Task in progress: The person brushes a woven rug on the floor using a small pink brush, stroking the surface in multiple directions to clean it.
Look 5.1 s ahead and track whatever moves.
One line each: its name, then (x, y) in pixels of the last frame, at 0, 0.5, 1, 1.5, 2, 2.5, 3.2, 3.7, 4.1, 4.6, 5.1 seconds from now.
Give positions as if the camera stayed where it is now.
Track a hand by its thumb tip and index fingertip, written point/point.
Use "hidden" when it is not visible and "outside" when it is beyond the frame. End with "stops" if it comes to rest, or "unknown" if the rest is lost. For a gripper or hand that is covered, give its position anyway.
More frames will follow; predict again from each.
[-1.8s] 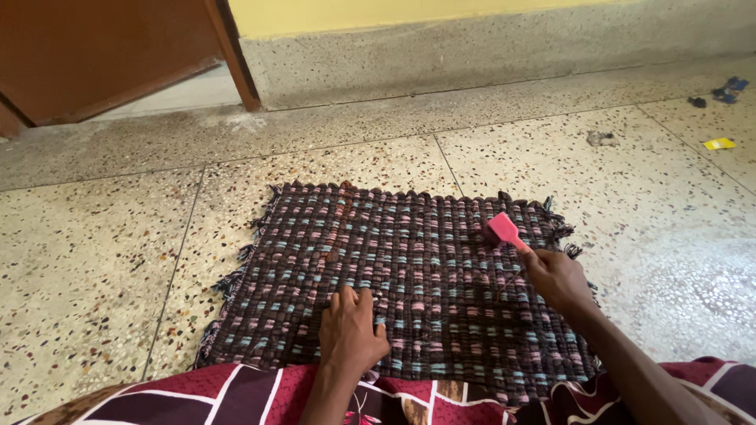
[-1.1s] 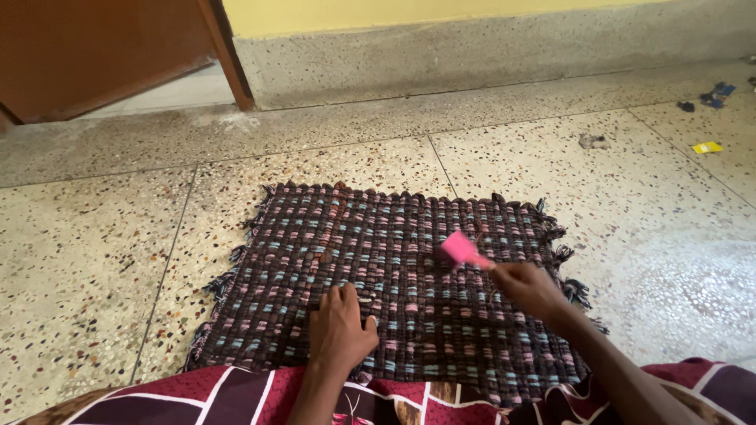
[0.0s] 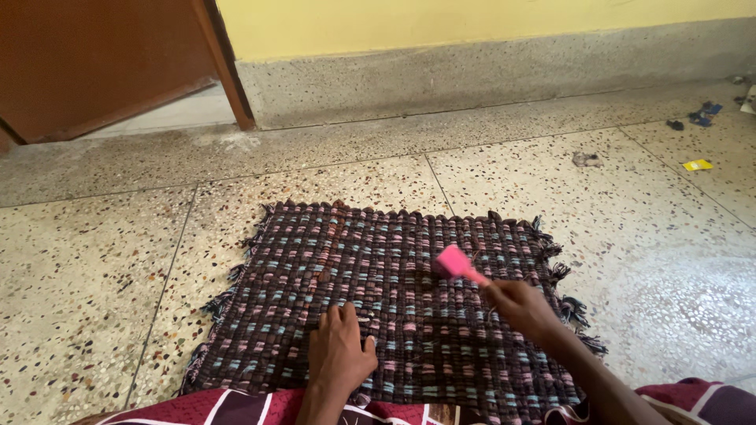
small pink brush: (462, 267) (484, 260) (497, 256) (486, 264) (473, 270) (457, 278) (469, 271) (470, 259) (475, 275) (432, 273) (489, 247)
left hand: (369, 344)/(347, 312) (370, 342)/(346, 308) (368, 342)/(346, 311) (367, 341)/(347, 310) (363, 340)/(346, 312) (358, 338)/(348, 312) (369, 346)/(353, 317) (387, 358)/(363, 323) (394, 361)/(368, 346) (395, 346)/(371, 342) (396, 350)/(367, 314)
right hand: (491, 291)/(489, 310) (508, 283)/(506, 304) (518, 276)/(516, 301) (511, 281)/(516, 307) (501, 290)/(499, 304) (488, 301)/(492, 321) (495, 296)/(501, 307) (494, 283)/(500, 295) (500, 299)/(507, 311) (463, 299)/(462, 317) (508, 266)/(506, 291)

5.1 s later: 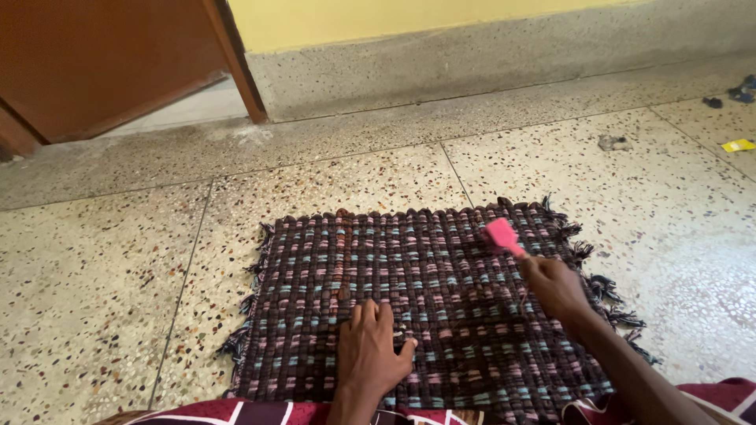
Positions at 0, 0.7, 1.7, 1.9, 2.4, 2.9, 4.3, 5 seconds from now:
small pink brush: (507, 240) (399, 284) (364, 260) (387, 262) (334, 257) (316, 247) (418, 278) (383, 276)
left hand: (411, 345)/(382, 309) (432, 307)/(426, 324) (348, 284)/(355, 300) (371, 283)/(376, 303) (330, 279)/(338, 303) (311, 267)/(316, 283) (397, 300)/(399, 317) (361, 299)/(362, 307)
right hand: (526, 259)/(524, 285) (429, 320)/(416, 316) (464, 315)/(464, 305) (459, 321)/(463, 303) (460, 324)/(463, 303) (462, 322)/(466, 304) (456, 310)/(473, 264) (459, 310)/(471, 266)

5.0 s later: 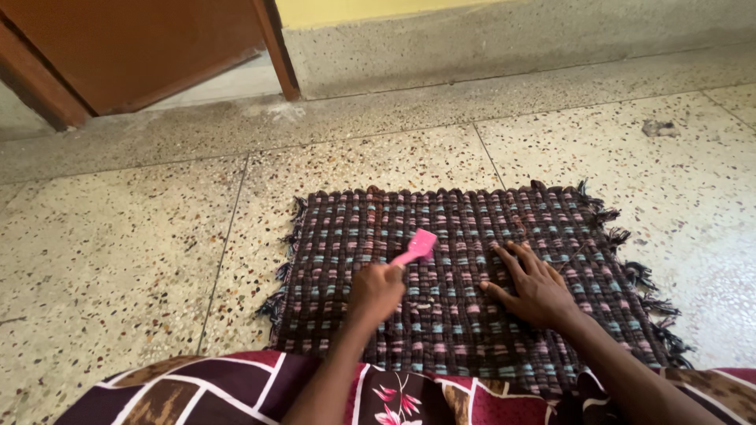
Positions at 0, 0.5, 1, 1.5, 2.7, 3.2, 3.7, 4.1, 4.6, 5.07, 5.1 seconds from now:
small pink brush: (415, 250) (437, 258) (427, 279) (426, 278) (384, 278) (377, 277) (393, 278) (406, 267) (361, 255) (328, 262) (335, 261)
left hand: (394, 271)/(394, 278) (416, 281)/(418, 292) (409, 297)/(410, 312) (408, 298)/(407, 311) (370, 295)/(370, 311) (363, 296)/(361, 312) (379, 298)/(380, 312) (394, 291)/(395, 309) (352, 276)/(360, 300) (329, 282)/(339, 304) (333, 281)/(343, 302)
right hand: (488, 287)/(501, 245) (494, 286)/(508, 246) (475, 321)/(494, 276) (483, 317)/(502, 273) (490, 317)/(505, 276) (492, 318)/(504, 277) (477, 351)/(483, 287) (485, 315)/(509, 266) stops

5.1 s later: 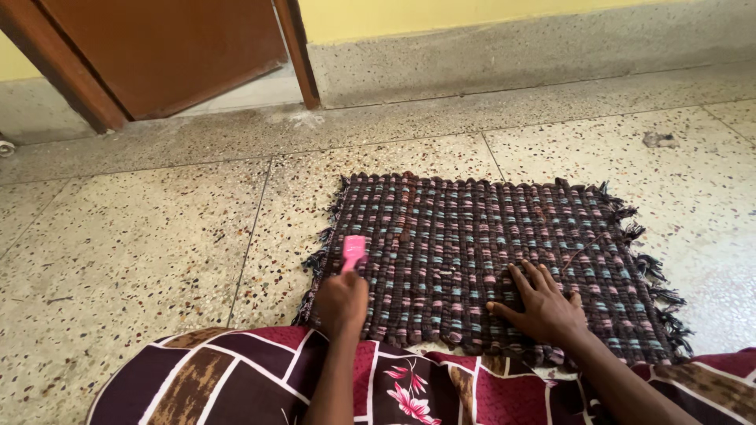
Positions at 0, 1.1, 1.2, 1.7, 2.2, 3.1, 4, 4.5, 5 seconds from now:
small pink brush: (352, 255) (372, 257) (408, 260) (394, 258) (388, 256) (377, 259) (392, 266) (414, 269) (440, 284)
left hand: (350, 273)/(359, 294) (371, 272)/(376, 292) (399, 283)/(404, 301) (388, 279)/(392, 297) (383, 281)/(383, 293) (369, 278)/(369, 297) (379, 280)/(386, 304) (402, 284)/(399, 306) (417, 298)/(413, 316)
right hand: (492, 310)/(516, 265) (508, 291)/(517, 291) (509, 294)/(519, 300) stops

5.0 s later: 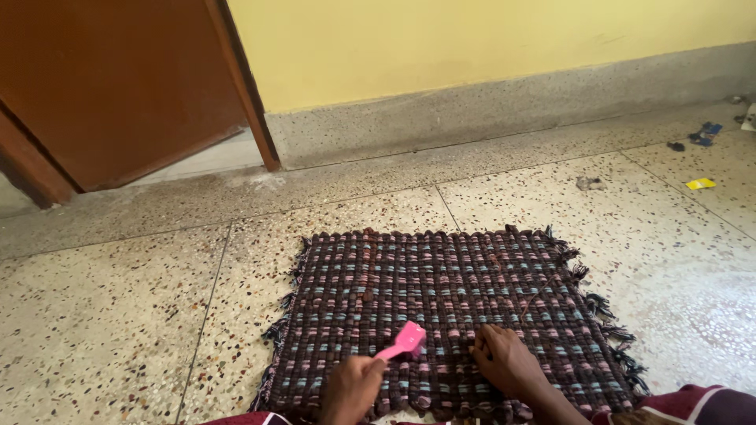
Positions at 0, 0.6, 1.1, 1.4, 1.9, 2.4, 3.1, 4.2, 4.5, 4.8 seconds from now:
small pink brush: (403, 342) (366, 329) (395, 337) (377, 326) (350, 315) (342, 318) (372, 324) (374, 320) (357, 320) (402, 336)
left hand: (380, 361)/(378, 382) (350, 348)/(353, 363) (375, 356)/(372, 376) (366, 351)/(366, 377) (346, 342)/(354, 359) (339, 345)/(346, 361) (363, 353)/(368, 368) (367, 346)/(368, 364) (352, 348)/(356, 365) (392, 366)/(394, 384)

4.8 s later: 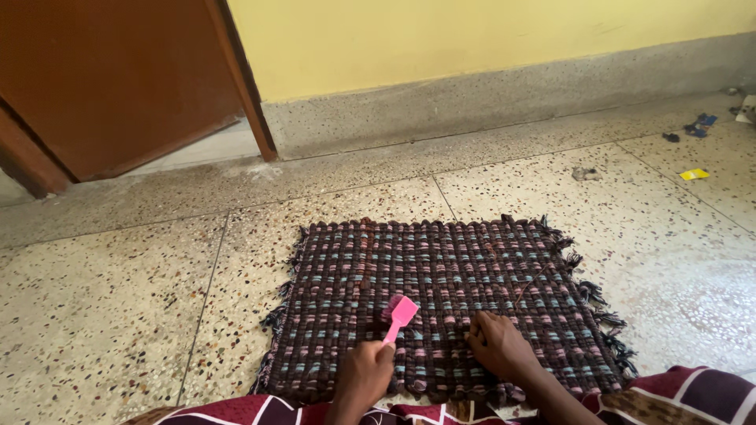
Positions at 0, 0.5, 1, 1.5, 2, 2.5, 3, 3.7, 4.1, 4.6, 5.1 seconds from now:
small pink brush: (399, 319) (387, 312) (365, 308) (369, 312) (386, 314) (384, 314) (382, 309) (385, 309) (336, 304) (427, 306) (412, 295)
left hand: (389, 348)/(391, 365) (376, 334)/(371, 357) (350, 330)/(355, 346) (355, 331)/(357, 344) (367, 337)/(370, 355) (371, 339)/(373, 362) (368, 338)/(370, 346) (367, 333)/(369, 345) (335, 328)/(339, 343) (425, 345)/(432, 360) (396, 326)/(383, 328)
right hand: (469, 338)/(480, 337) (469, 334)/(479, 331) (469, 338)/(479, 336) (470, 337)/(481, 336) (471, 335)/(480, 333) (471, 337)/(480, 337) (470, 337)/(479, 339) (470, 336)/(479, 338) (469, 337)/(480, 338) (427, 324)/(426, 346) (425, 300)/(445, 322)

